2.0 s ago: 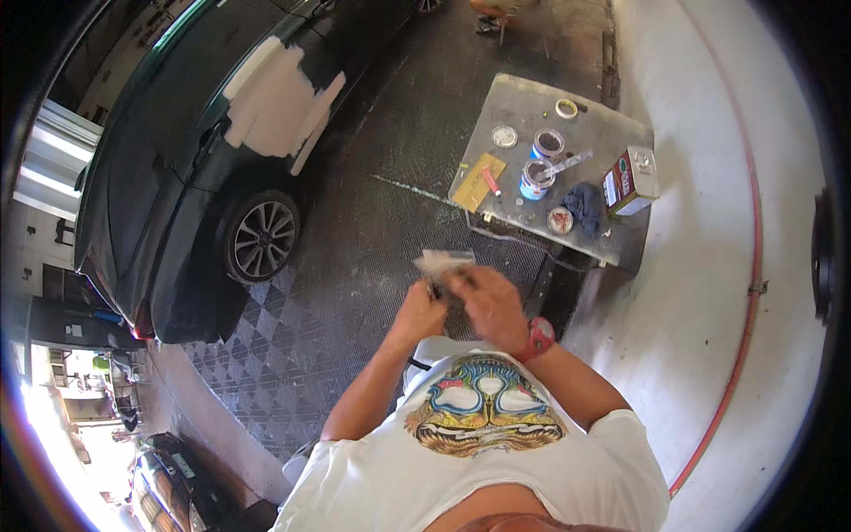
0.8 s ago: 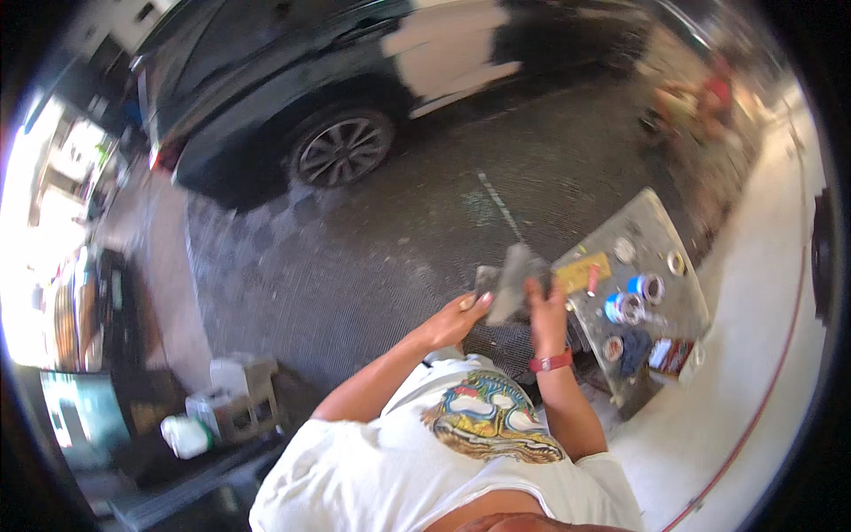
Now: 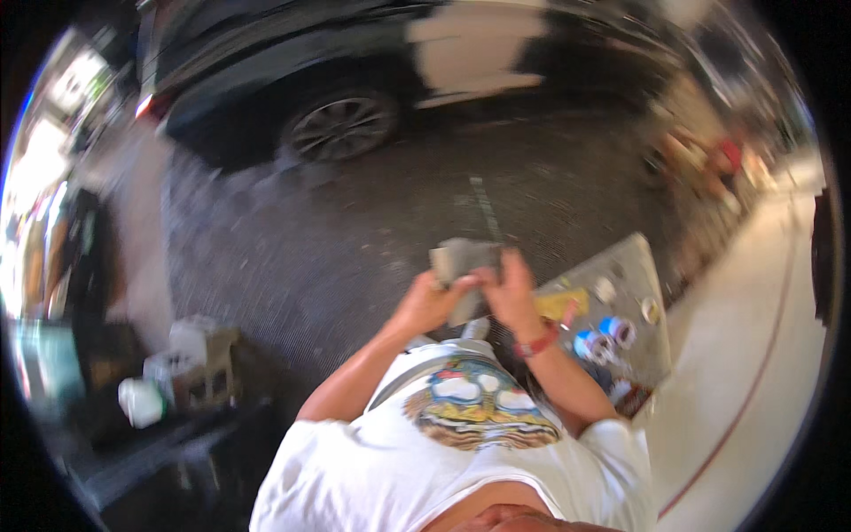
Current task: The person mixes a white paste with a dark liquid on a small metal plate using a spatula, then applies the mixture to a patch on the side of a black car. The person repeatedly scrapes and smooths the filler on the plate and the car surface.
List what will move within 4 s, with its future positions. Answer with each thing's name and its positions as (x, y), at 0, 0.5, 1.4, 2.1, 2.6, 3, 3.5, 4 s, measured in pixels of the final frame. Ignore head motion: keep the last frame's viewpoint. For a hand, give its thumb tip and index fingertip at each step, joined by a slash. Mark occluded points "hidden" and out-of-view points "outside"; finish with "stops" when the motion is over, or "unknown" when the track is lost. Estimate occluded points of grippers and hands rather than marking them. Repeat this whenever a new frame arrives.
metal scraper with pink filler smear: (443, 266) (461, 237) (436, 265) (486, 258) (498, 244) (500, 257) (483, 262) (482, 263)
shiny metal scraper: (472, 270) (533, 272) (694, 146) (507, 260) (531, 250) (539, 280) (547, 247) (530, 300)
left hand: (473, 284)/(470, 281) (466, 246)/(450, 236) (443, 273)/(408, 265) (506, 265)/(490, 274) (506, 266)/(493, 248) (511, 273)/(506, 273) (489, 279)/(471, 262) (503, 278)/(481, 252)
right hand: (480, 271)/(490, 258) (543, 269)/(535, 253) (701, 136)/(703, 135) (514, 243)/(515, 232) (546, 237)/(528, 239) (537, 266)/(535, 246) (559, 240)/(550, 235) (549, 273)/(522, 262)

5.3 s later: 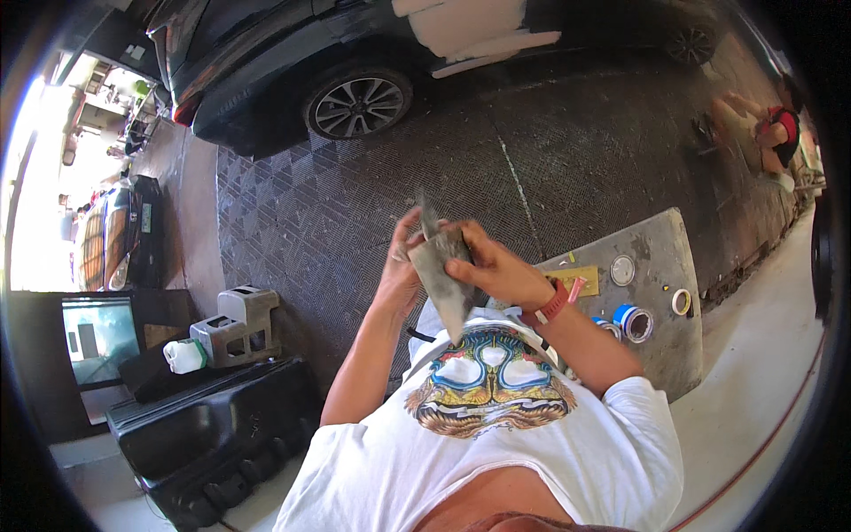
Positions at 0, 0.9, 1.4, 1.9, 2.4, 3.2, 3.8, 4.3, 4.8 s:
metal scraper with pink filler smear: (427, 217) (425, 223) (406, 236) (388, 208) (340, 195) (331, 180) (343, 210) (339, 184) (342, 205)
shiny metal scraper: (444, 278) (466, 216) (467, 218) (454, 217) (378, 221) (398, 188) (437, 188) (350, 213) (371, 209)
left hand: (441, 241)/(428, 211) (459, 238)/(451, 228) (400, 245)/(399, 233) (378, 230)/(380, 216) (327, 194)/(338, 182) (312, 187)/(335, 182) (329, 214)/(349, 204) (339, 214)/(345, 196) (328, 217)/(339, 200)
right hand: (448, 265)/(444, 234) (465, 206)/(474, 192) (475, 211)/(473, 199) (463, 228)/(461, 201) (372, 225)/(391, 231) (399, 181)/(425, 179) (437, 178)/(462, 173) (359, 228)/(351, 200) (365, 206)/(379, 215)

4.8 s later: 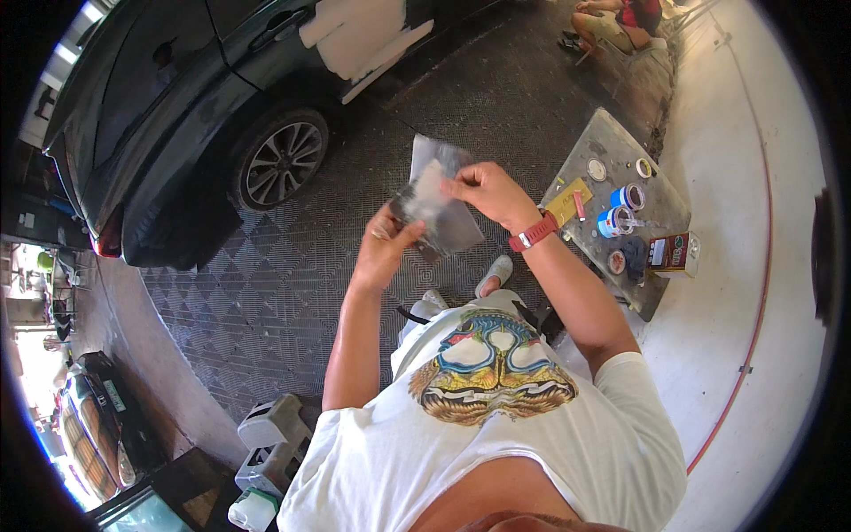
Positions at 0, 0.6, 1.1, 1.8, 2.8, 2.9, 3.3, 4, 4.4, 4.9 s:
metal scraper with pink filler smear: (424, 199) (367, 181) (452, 194) (377, 195) (375, 185) (421, 208) (414, 207) (509, 243) (575, 280) (599, 295)
shiny metal scraper: (448, 193) (471, 192) (487, 167) (464, 233) (472, 191) (450, 196) (471, 206) (539, 234) (592, 268) (615, 276)
left hand: (418, 217)/(411, 200) (370, 201)/(345, 186) (458, 213)/(459, 204) (368, 201)/(366, 200) (375, 202)/(371, 189) (406, 217)/(404, 198) (427, 225)/(400, 197) (526, 267)/(521, 262) (588, 301)/(575, 293) (612, 307)/(602, 299)
right hand: (446, 190)/(452, 198) (470, 173)/(474, 150) (483, 177)/(495, 163) (468, 232)/(458, 215) (462, 200)/(464, 203) (452, 201)/(457, 209) (484, 193)/(491, 176) (555, 227)/(558, 218) (603, 267)/(602, 252) (629, 269)/(632, 243)

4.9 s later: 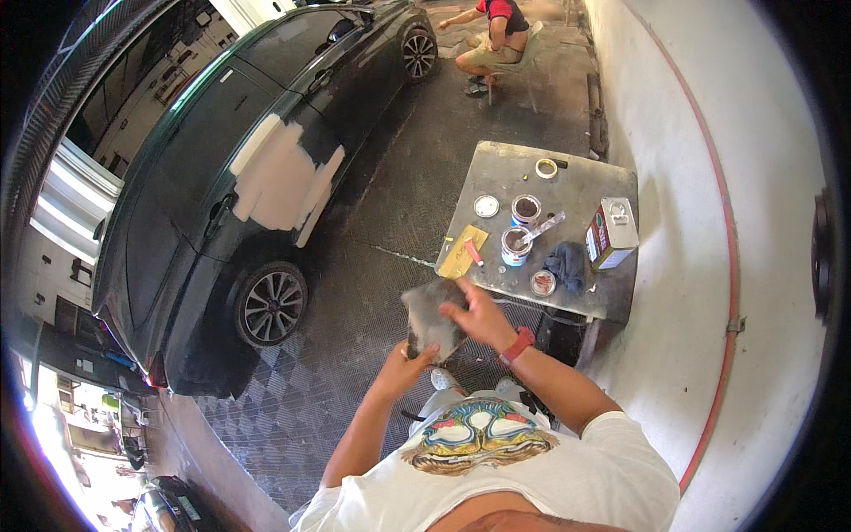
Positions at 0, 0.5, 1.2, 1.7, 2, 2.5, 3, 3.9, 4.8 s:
metal scraper with pink filler smear: (416, 340) (383, 301) (382, 305) (350, 302) (392, 312) (406, 330) (368, 319) (335, 308) (325, 297)
shiny metal scraper: (435, 315) (427, 319) (425, 310) (445, 302) (445, 281) (446, 281) (352, 357) (342, 298) (369, 241)
left hand: (436, 347)/(437, 341) (395, 321)/(384, 311) (369, 320)/(366, 309) (344, 318)/(328, 305) (399, 328)/(388, 309) (414, 350)/(416, 342) (378, 351)/(374, 341) (331, 322)/(337, 312) (315, 299)/(324, 294)
right hand: (444, 303)/(454, 274) (428, 330)/(409, 310) (426, 314)/(433, 314) (444, 297)/(445, 288) (450, 273)/(470, 252) (447, 273)/(457, 252) (386, 364)/(358, 343) (338, 296)/(349, 302) (364, 237)/(377, 229)

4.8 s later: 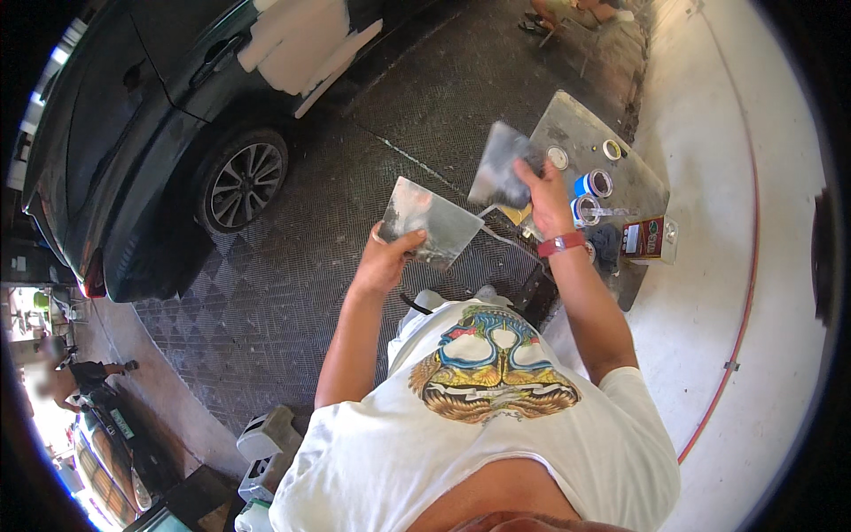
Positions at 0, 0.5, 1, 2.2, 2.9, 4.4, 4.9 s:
metal scraper with pink filler smear: (428, 222) (417, 189) (384, 218) (443, 227) (406, 260) (462, 242) (461, 211)
shiny metal scraper: (505, 166) (443, 221) (434, 225) (485, 191) (456, 172) (353, 232) (415, 235)
left hand: (420, 224)/(420, 215) (431, 223)/(425, 205) (359, 234)/(391, 217) (451, 244)/(457, 234) (391, 260)/(397, 263) (331, 235)/(334, 219) (436, 219)/(437, 193)
right hand: (511, 163)/(514, 155) (460, 234)/(428, 205) (452, 223)/(444, 202) (498, 179)/(502, 160) (463, 157)/(461, 144) (464, 231)/(464, 235) (473, 195)/(466, 185)

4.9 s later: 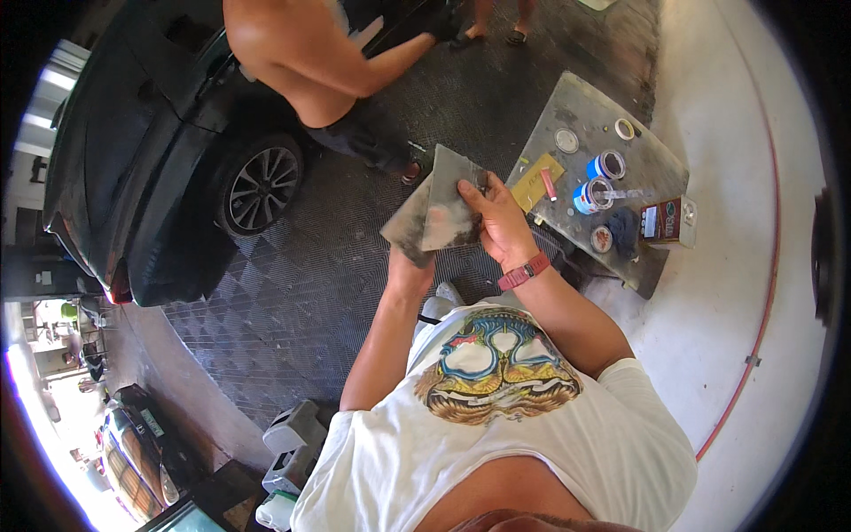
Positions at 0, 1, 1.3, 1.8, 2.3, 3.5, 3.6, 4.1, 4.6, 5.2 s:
metal scraper with pink filler smear: (453, 199) (536, 191) (552, 248) (482, 241) (378, 291) (413, 198) (388, 200) (269, 219) (268, 246) (203, 302)
shiny metal scraper: (408, 226) (505, 239) (501, 240) (486, 274) (413, 305) (365, 399) (391, 403) (355, 377) (326, 414) (254, 423)
left hand: (426, 210)/(430, 183) (533, 239)/(510, 223) (516, 246)/(475, 225) (498, 256)/(489, 256) (415, 307)/(411, 298) (369, 394)/(370, 397) (391, 399)/(394, 399) (354, 376)/(358, 380) (323, 413)/(331, 417) (252, 423)/(257, 426)
right hand: (464, 183)/(459, 173) (545, 189)/(540, 170) (552, 228)/(526, 226) (488, 239)/(481, 217) (380, 276)/(373, 254) (410, 196)/(412, 191) (381, 196)/(383, 191) (262, 220)/(259, 214) (261, 248)/(261, 241) (201, 300)/(203, 297)

